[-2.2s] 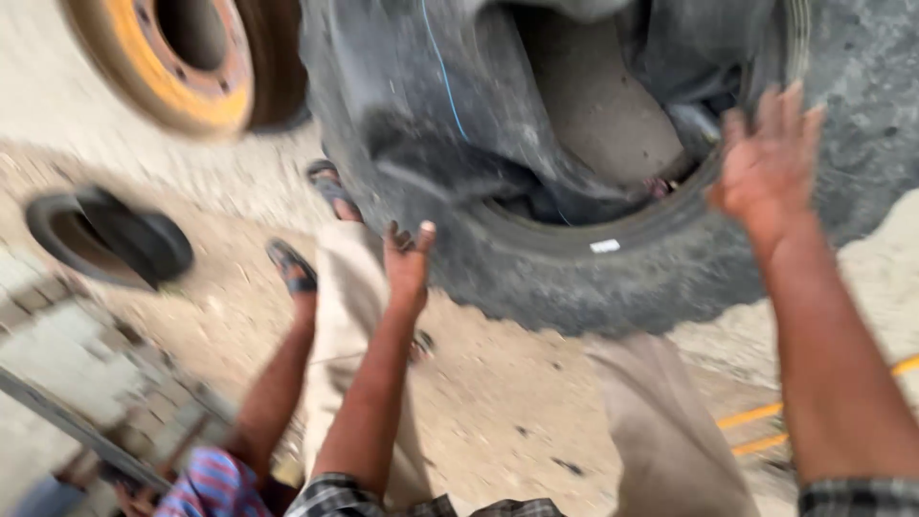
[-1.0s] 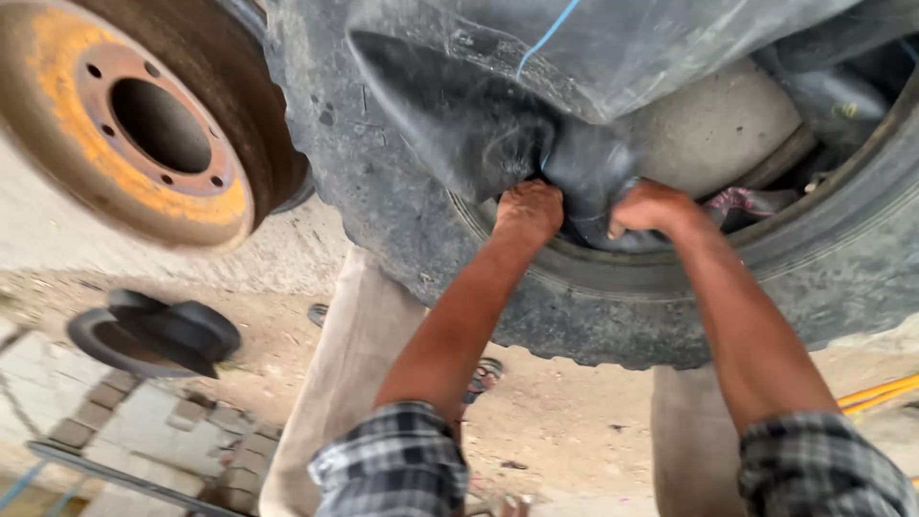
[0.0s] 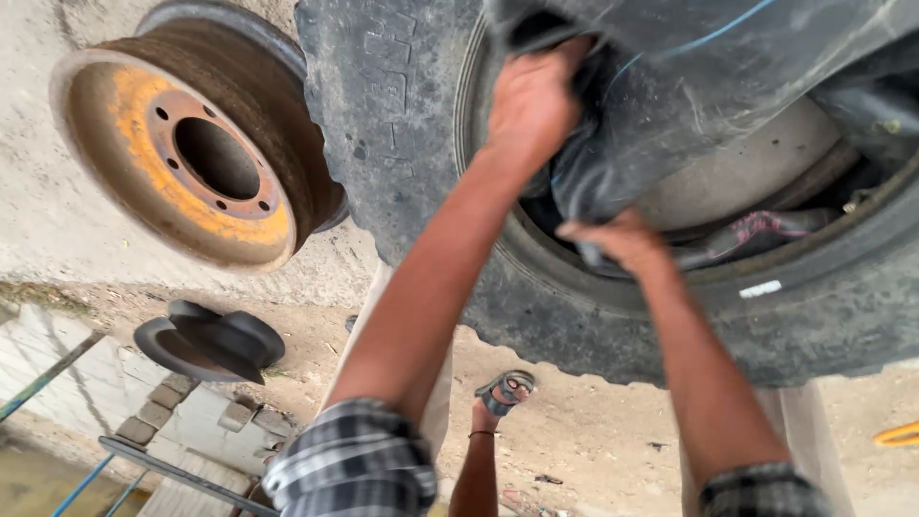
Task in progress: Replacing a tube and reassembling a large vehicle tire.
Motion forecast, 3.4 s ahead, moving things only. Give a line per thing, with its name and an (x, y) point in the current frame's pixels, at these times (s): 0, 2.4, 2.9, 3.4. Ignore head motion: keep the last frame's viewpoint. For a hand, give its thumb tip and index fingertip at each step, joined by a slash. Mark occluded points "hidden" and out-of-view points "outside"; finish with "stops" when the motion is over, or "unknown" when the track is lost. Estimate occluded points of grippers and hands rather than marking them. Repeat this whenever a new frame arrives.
black rubber inner tube: (675, 86) (696, 76) (693, 81) (678, 100)
left hand: (563, 82)/(584, 39) (658, 51)/outside (614, 66)/outside (715, 49)/outside
right hand: (572, 218)/(598, 186) (768, 21)/(763, 2) (707, 109)/(788, 65) (778, 28)/outside

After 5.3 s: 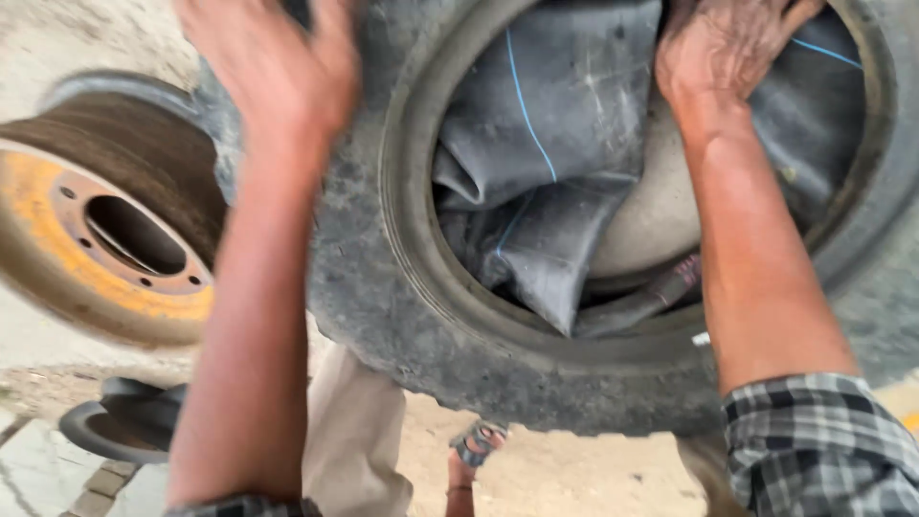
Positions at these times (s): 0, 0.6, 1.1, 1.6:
black rubber inner tube: hidden (581, 102) (567, 121) (574, 138)
left hand: (352, 4)/outside outside outside outside

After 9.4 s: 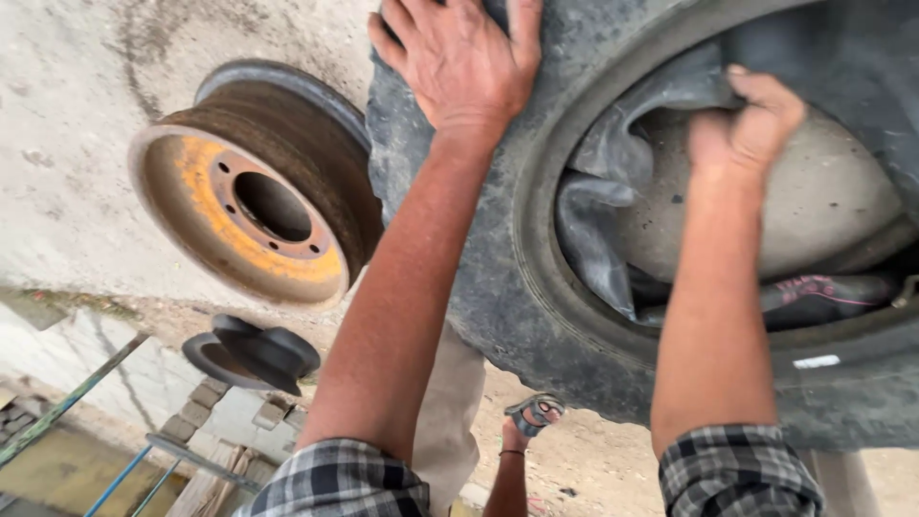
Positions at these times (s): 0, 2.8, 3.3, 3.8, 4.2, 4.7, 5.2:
black rubber inner tube: (668, 93) (874, 119) (879, 102) (854, 86) (852, 74) (819, 55) (834, 60)
right hand: (744, 78)/(771, 29) (611, 286)/(637, 315) (565, 216)/(563, 222) (615, 117)/(586, 119) (634, 112)/(637, 104) (635, 84)/(602, 66) (622, 77)/(588, 64)

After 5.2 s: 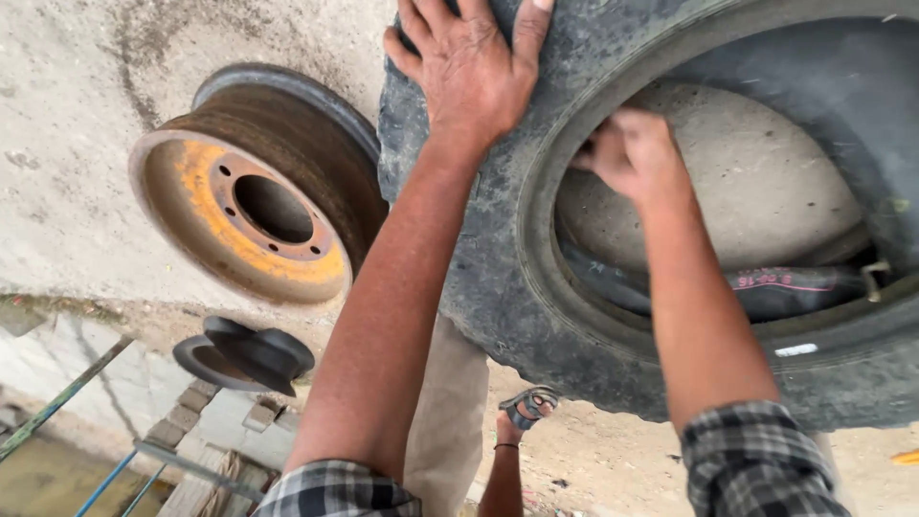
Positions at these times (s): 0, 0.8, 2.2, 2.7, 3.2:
black rubber inner tube: (818, 79) (891, 133) (824, 265) (823, 273) (837, 253)
right hand: (625, 93)/(592, 80) (913, 50)/(911, 23) (639, 296)/(641, 269) (635, 294)/(643, 272) (691, 302)/(720, 304)

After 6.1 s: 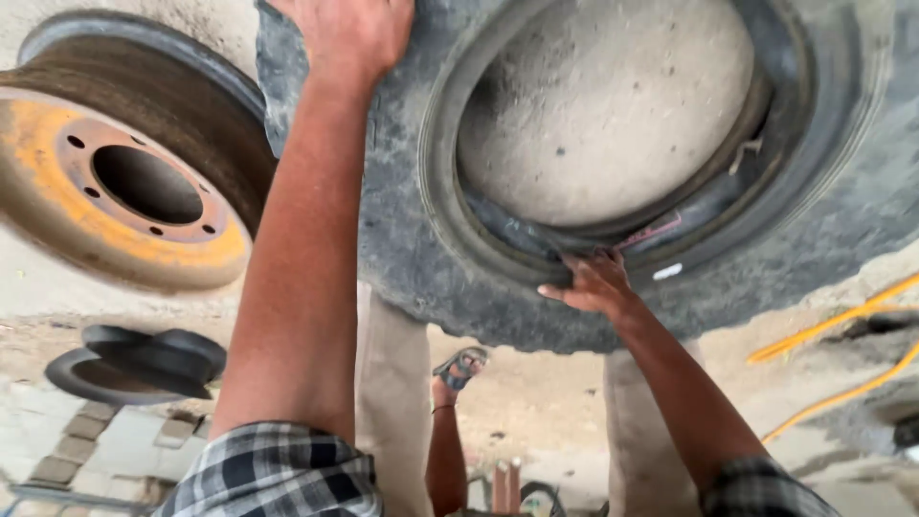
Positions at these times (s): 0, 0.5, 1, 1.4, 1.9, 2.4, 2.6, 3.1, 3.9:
black rubber inner tube: (704, 208) (699, 213) (709, 203) (664, 228) (679, 221) (707, 223) (714, 221) (718, 199) (721, 199)
right hand: (542, 279)/(559, 248) (485, 269)/(500, 258) (652, 242)/(643, 205) (682, 188)/(685, 179) (714, 162)/(717, 162) (738, 204)/(731, 189) (747, 220)/(753, 200) (772, 249)/(870, 224) (769, 236)/(868, 216)

